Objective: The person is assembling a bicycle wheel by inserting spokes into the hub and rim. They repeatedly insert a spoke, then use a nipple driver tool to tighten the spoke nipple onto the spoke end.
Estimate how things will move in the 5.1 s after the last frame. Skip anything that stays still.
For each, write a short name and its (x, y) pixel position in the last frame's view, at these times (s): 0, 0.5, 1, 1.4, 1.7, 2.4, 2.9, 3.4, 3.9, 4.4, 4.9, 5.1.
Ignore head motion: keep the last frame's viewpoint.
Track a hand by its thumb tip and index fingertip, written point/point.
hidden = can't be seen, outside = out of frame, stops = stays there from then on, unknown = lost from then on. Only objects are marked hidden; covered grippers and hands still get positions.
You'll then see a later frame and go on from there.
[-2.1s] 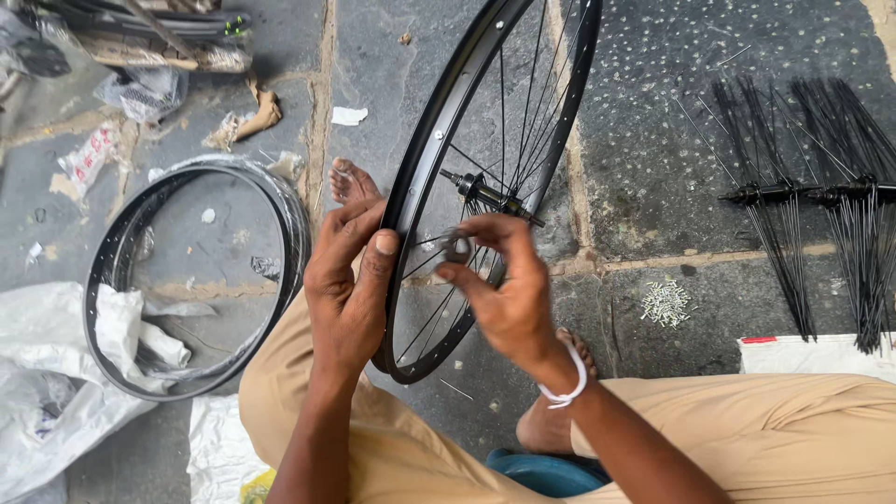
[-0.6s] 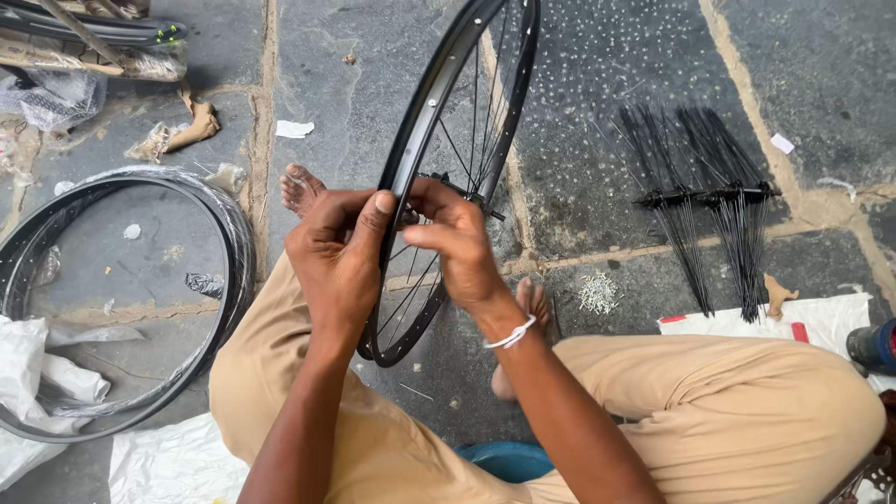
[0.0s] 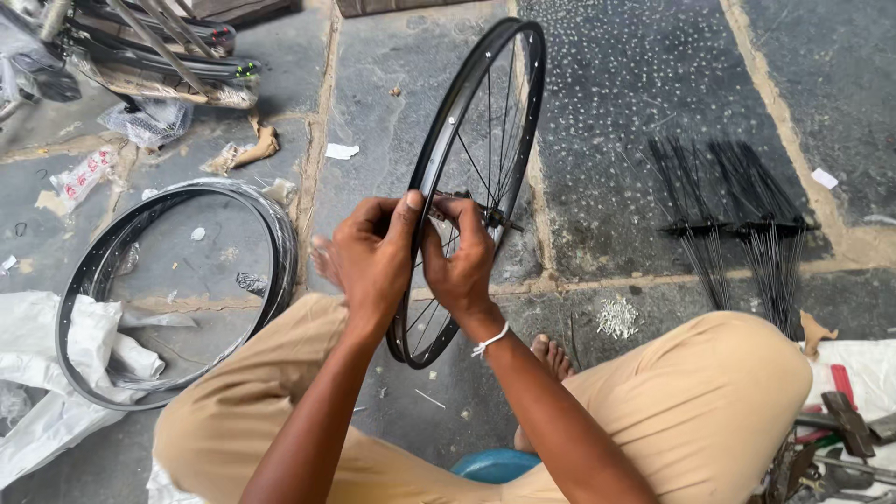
black spoked bicycle wheel: (466, 193) (470, 203) (480, 193) (480, 190) (447, 213) (440, 218) (441, 211) (434, 212) (490, 211) (497, 182) (463, 190) (458, 193)
small round metal nipple driver: hidden hidden (496, 342) (496, 342) (496, 342) (496, 342) (496, 342) (496, 342) (496, 342) (507, 337) stops
left hand: (408, 197)/(409, 205) (469, 269)/(405, 207) (474, 277)/(440, 268) (480, 272)/(462, 238) (480, 259)/(463, 238) (506, 248)/(476, 231) (509, 244)/(478, 233) (478, 226)/(472, 241) (447, 240)/(446, 207) (416, 230)/(410, 201) (382, 217)/(384, 200) (383, 226)/(384, 210)
right hand: (420, 213)/(433, 202) (525, 206)/(535, 205) (546, 327)/(551, 315) (580, 322)/(582, 318) (582, 315)/(587, 313) (464, 225)/(452, 192) (476, 223)/(469, 191) (487, 189)/(503, 166) (472, 251)/(451, 230) (448, 249)/(442, 225) (524, 348)/(514, 340) (525, 358)/(518, 342)

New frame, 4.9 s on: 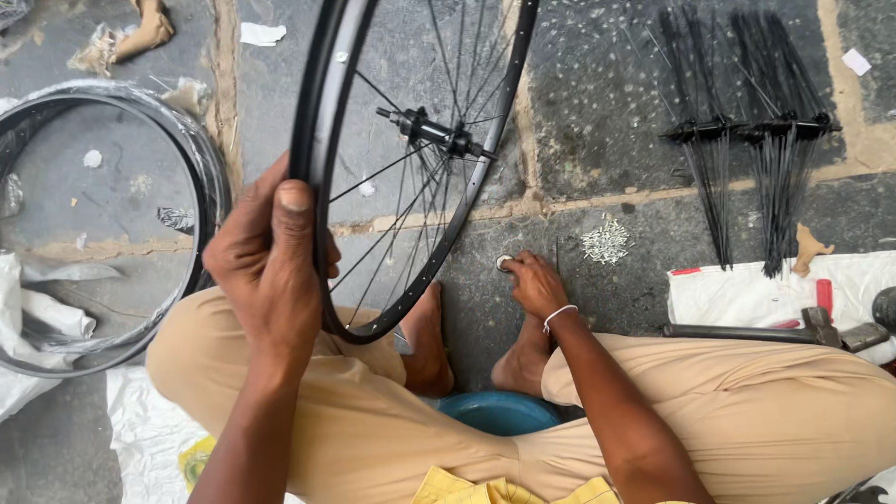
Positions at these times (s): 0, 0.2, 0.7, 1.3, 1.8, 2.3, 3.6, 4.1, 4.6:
black spoked bicycle wheel: (420, 129) (413, 134) (424, 112) (421, 124) (432, 130) (434, 125) (426, 126) (448, 100) hidden
small round metal nipple driver: (504, 262) (501, 262) (399, 172) (322, 214) (334, 212) (338, 213) (342, 200) hidden hidden
left hand: (289, 189)/(299, 148) (296, 200)/(302, 163) (295, 189)/(289, 152) (273, 198)/(285, 219) (287, 197)/(287, 209) (283, 199)/(292, 217) (311, 193)/(325, 194) outside unknown
right hand: (514, 275)/(503, 266) (514, 285)/(507, 268) (407, 200)/(420, 167) (347, 220)/(327, 203) (340, 246)/(312, 201) (353, 213)/(331, 193) (339, 228)/(357, 202) (613, 128)/(619, 135) (521, 274)/(529, 264)

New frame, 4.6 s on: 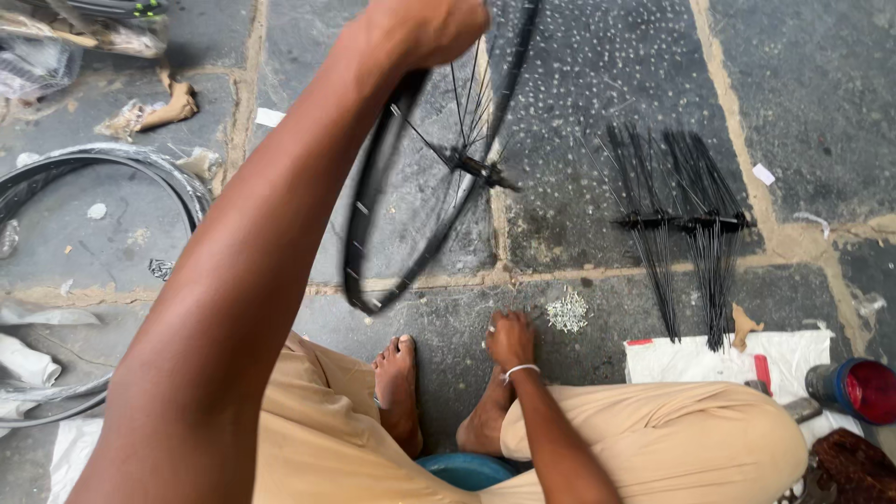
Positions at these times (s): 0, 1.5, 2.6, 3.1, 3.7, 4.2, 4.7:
black spoked bicycle wheel: hidden (356, 190) (363, 178) (384, 153) (418, 146) (413, 138) (442, 172)
right hand: (492, 330)/(500, 321) (507, 215)/(515, 196) (466, 243)/(476, 238) (452, 212)/(450, 206) (457, 207)/(460, 190) (462, 202)/(465, 211) (445, 188)/(444, 168)

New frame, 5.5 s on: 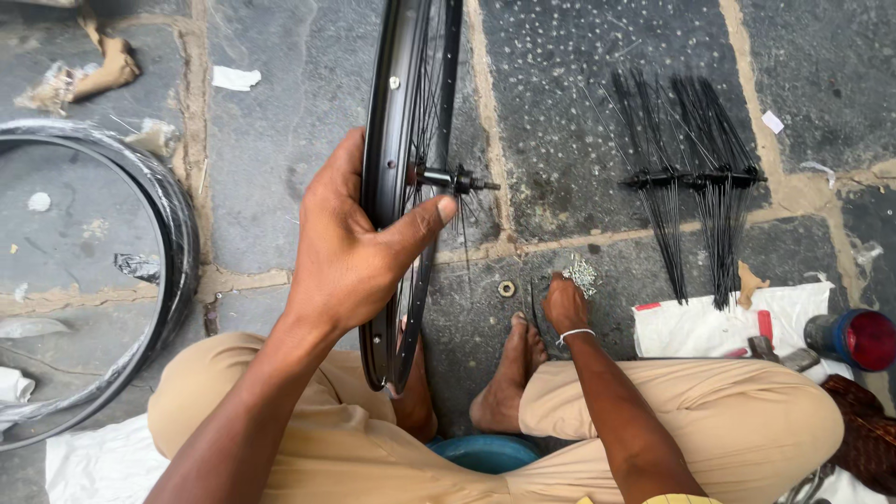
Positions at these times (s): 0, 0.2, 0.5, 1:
left hand: (453, 203)/(417, 166) (450, 208)/(415, 163) (478, 230)/(446, 181) (491, 235)/(453, 172)
right hand: (547, 294)/(555, 283) (548, 292)/(555, 281) (550, 211)/(545, 219) (431, 174)/(411, 117)

